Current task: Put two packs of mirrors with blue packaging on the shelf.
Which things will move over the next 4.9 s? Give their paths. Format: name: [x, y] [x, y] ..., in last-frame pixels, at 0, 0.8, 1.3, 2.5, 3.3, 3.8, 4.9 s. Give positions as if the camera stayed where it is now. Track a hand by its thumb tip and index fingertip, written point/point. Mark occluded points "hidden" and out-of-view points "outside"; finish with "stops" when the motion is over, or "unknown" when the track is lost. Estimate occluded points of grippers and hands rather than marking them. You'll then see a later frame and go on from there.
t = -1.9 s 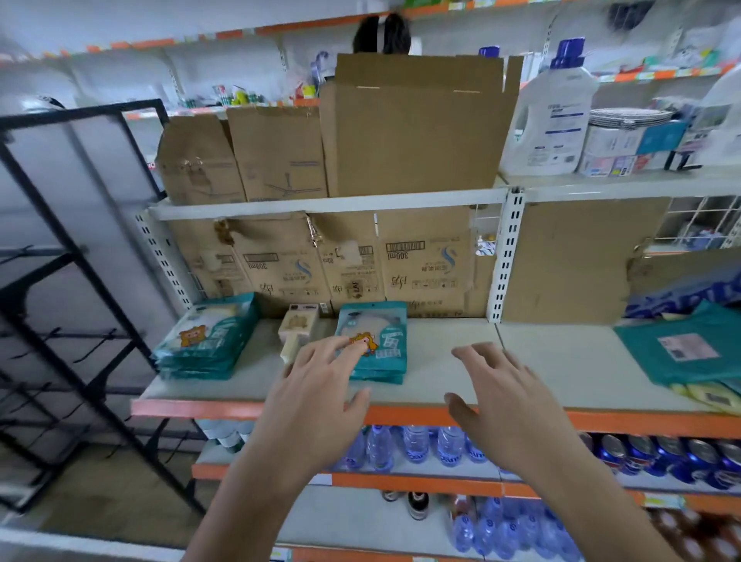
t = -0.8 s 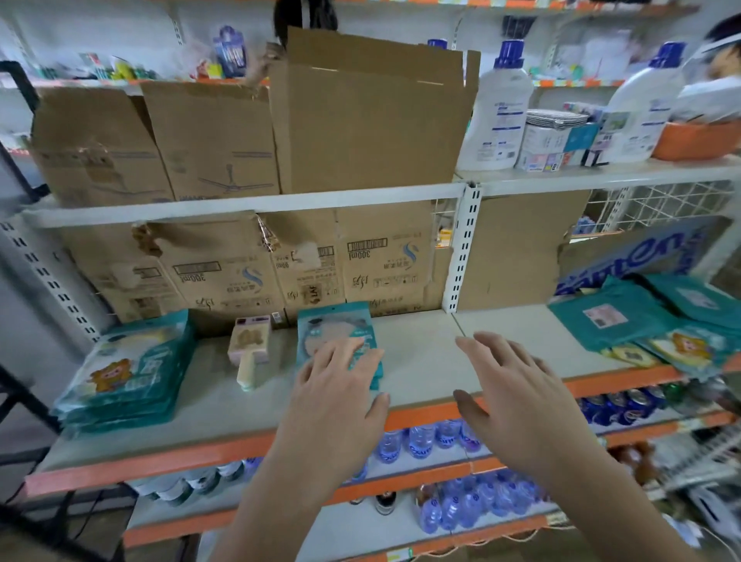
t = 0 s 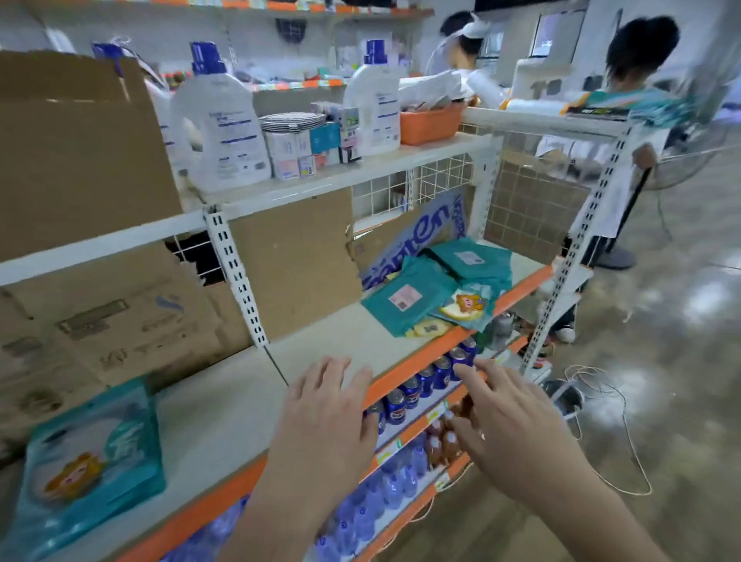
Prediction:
teal pack with grey-blue mirror: [471, 261] [471, 261] [471, 261] [480, 254] [477, 216] [392, 279] [367, 324]
left hand: [374, 410]/[372, 374] [476, 322]/[472, 297] [461, 277]/[458, 261] [480, 250]/[466, 242] [447, 249]/[432, 240] [394, 304]/[373, 296] [396, 310]/[379, 301]
right hand: [453, 419]/[456, 369] [527, 351]/[530, 324] [509, 277]/[510, 262] [495, 255]/[495, 252] [483, 217]/[491, 215] [405, 281]/[409, 275] [423, 296]/[421, 295]

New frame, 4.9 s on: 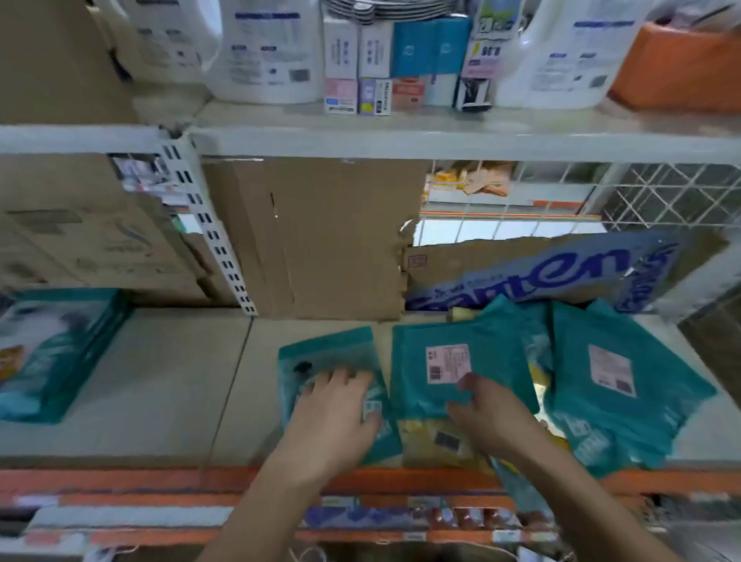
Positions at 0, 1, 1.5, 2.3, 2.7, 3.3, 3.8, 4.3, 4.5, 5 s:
teal pack with grey-blue mirror: [336, 388] [372, 387] [347, 401] [337, 391] [340, 393] [343, 394] [355, 377] [359, 373] stops
teal pack with orange mirror: [457, 369] [461, 369] [473, 372] [433, 367] [437, 381] [440, 382] [444, 380] [447, 381] [447, 378] [452, 361]
left hand: [378, 404]/[374, 368] [414, 401]/[398, 366] [357, 390]/[349, 346] [323, 406]/[318, 371] [331, 401]/[300, 366] [341, 403]/[287, 362] [337, 382]/[299, 326] [341, 386]/[325, 354] [342, 386]/[325, 354] [342, 385]/[324, 367]
right hand: [450, 401]/[457, 390] [523, 389]/[508, 374] [501, 371]/[503, 392] [385, 316]/[403, 337] [453, 355]/[475, 328] [467, 370]/[488, 366] [463, 367]/[484, 352] [470, 375]/[472, 367] [467, 368]/[471, 359] [473, 349]/[473, 338]

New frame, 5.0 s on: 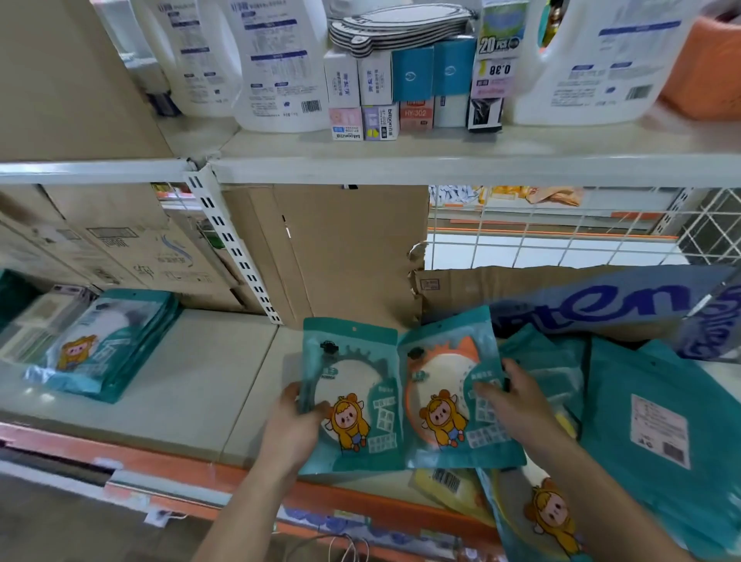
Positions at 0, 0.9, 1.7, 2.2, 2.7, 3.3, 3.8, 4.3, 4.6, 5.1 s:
teal pack with grey-blue mirror: [352, 396] [298, 366] [130, 396] [151, 389] [118, 421] outside outside [79, 340] [103, 338] [103, 336]
teal pack with orange mirror: [457, 392] [477, 375] [266, 449] [294, 434] [262, 396] [71, 406] [88, 398] [136, 328] [125, 338] [102, 327]
left hand: [332, 406]/[318, 386] [256, 388]/[260, 367] [71, 413]/[102, 379] [91, 412]/[111, 384] [53, 452]/[69, 428] outside outside [45, 340]/[50, 333] [72, 335]/[71, 324] [68, 338]/[76, 317]
right hand: [473, 383]/[475, 371] [516, 377]/[515, 362] [330, 460]/[338, 438] [357, 437]/[358, 422] [307, 389]/[319, 377] [97, 407]/[146, 391] [118, 401]/[157, 393] [163, 328]/[189, 323] [146, 343]/[176, 339] [126, 334]/[152, 329]

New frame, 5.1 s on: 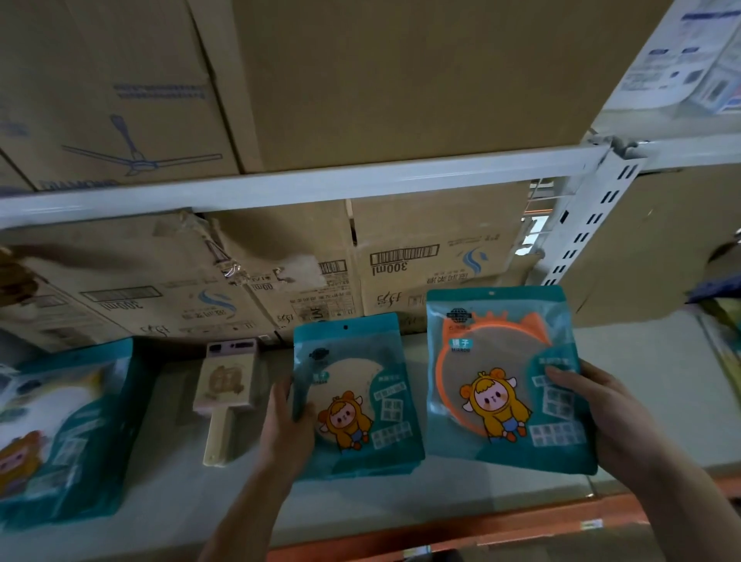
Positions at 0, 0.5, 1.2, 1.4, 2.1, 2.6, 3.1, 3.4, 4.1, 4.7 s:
teal pack with orange mirror: [506, 378] [498, 384] [372, 393] [365, 395] [363, 395] [363, 395] [348, 382] stops
left hand: [308, 410]/[302, 379] [309, 407]/[302, 371] [273, 447]/[263, 409] [274, 454]/[262, 420] [284, 459]/[277, 415] [287, 470]/[287, 419] [277, 479]/[277, 426] outside/[359, 488] outside outside
right hand: [548, 378]/[534, 366] [543, 383]/[530, 372] [401, 386]/[396, 381] [387, 383]/[388, 382] [381, 381]/[398, 365] [380, 386]/[392, 372] [406, 421]/[420, 392] [515, 508]/[515, 439] outside outside

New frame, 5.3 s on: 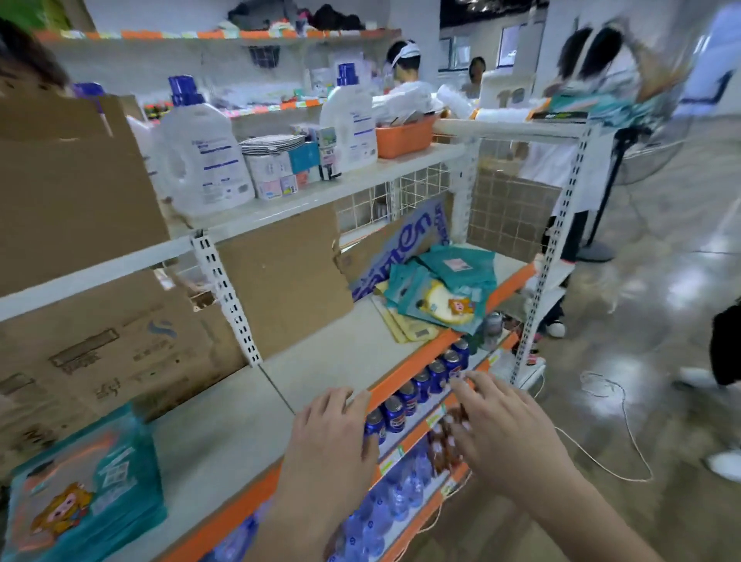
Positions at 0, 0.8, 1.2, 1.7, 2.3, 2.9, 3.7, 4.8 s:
teal pack with orange mirror: [460, 265] [460, 265] [460, 265] [460, 265] [463, 261] [442, 234] [338, 343] [358, 317]
left hand: [378, 424]/[377, 389] [490, 298]/[486, 278] [467, 270]/[462, 257] [452, 266]/[442, 257] [444, 262]/[429, 254] [402, 275]/[387, 266] [309, 366]/[292, 356] [418, 284]/[406, 276]
right hand: [460, 435]/[459, 396] [545, 312]/[544, 297] [509, 276]/[509, 268] [480, 261]/[487, 255] [469, 264]/[474, 265] [436, 238]/[440, 238] [321, 380]/[315, 365] [448, 275]/[456, 275]

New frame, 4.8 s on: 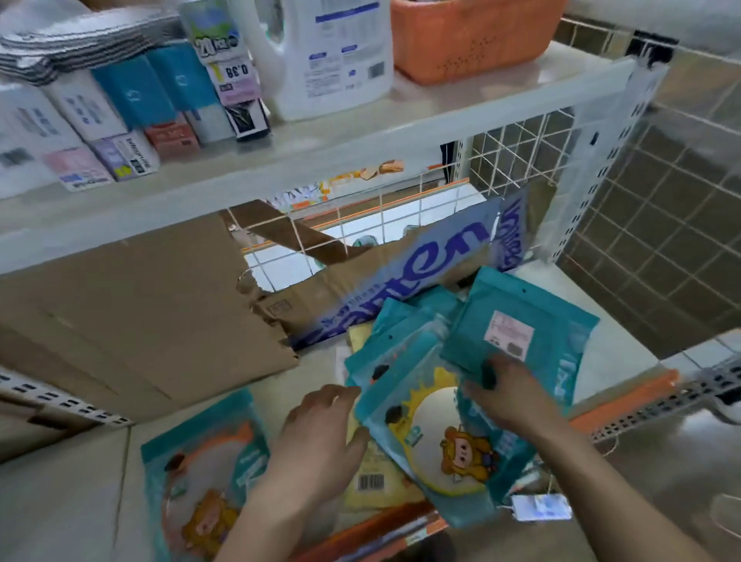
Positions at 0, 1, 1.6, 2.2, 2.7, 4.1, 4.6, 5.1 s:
teal pack with orange mirror: [206, 481] [206, 481] [185, 506] [206, 504] [227, 486] outside outside outside
teal pack with yellow mirror: [446, 435] [403, 408] [333, 413] [312, 444] [333, 420] [280, 368] [198, 438] outside
left hand: [368, 422]/[363, 378] [310, 436]/[300, 393] [160, 526]/[159, 475] [182, 512]/[166, 496] [195, 471]/[186, 475] outside outside outside
right hand: [461, 381]/[483, 374] [421, 371]/[440, 372] [353, 385]/[359, 387] [312, 408]/[324, 404] [339, 385]/[332, 382] [301, 347]/[295, 338] [187, 430]/[210, 401] outside

